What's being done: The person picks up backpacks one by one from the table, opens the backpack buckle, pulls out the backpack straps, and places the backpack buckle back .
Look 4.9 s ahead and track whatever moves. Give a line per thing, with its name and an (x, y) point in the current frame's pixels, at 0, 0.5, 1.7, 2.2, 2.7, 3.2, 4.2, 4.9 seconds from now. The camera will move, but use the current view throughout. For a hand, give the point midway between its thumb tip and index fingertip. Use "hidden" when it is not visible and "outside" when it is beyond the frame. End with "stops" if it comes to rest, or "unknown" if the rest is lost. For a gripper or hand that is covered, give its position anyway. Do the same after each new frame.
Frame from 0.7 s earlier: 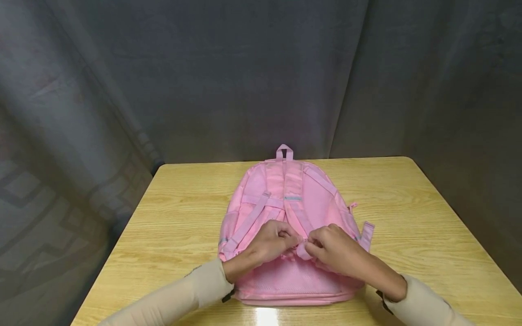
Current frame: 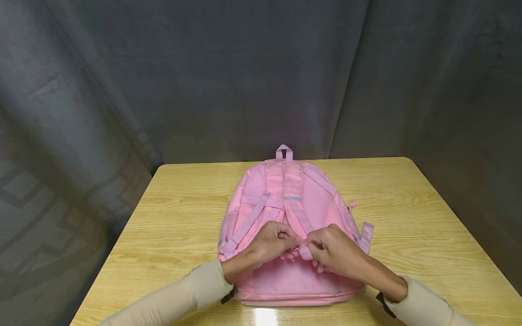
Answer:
right hand: (316, 255) (315, 255) (317, 256) (326, 251) (310, 241) (309, 248) (315, 249) (321, 250)

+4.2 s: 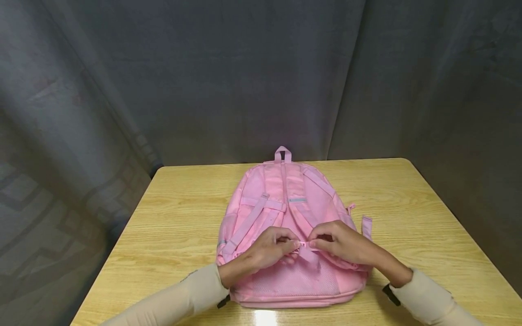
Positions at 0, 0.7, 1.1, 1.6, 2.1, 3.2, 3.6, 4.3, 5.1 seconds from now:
right hand: (314, 249) (320, 250) (313, 253) (315, 253) (315, 253) (324, 249) (326, 249) (315, 254) (318, 253)

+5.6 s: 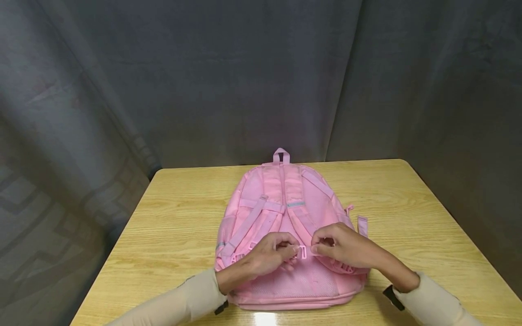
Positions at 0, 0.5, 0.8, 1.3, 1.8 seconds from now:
pink backpack strap with buckle: (304, 252) (304, 252) (303, 246) (294, 235) (291, 239)
left hand: (304, 254) (304, 253) (301, 248) (291, 235) (283, 244)
right hand: (318, 255) (319, 255) (320, 250) (323, 245) (315, 247)

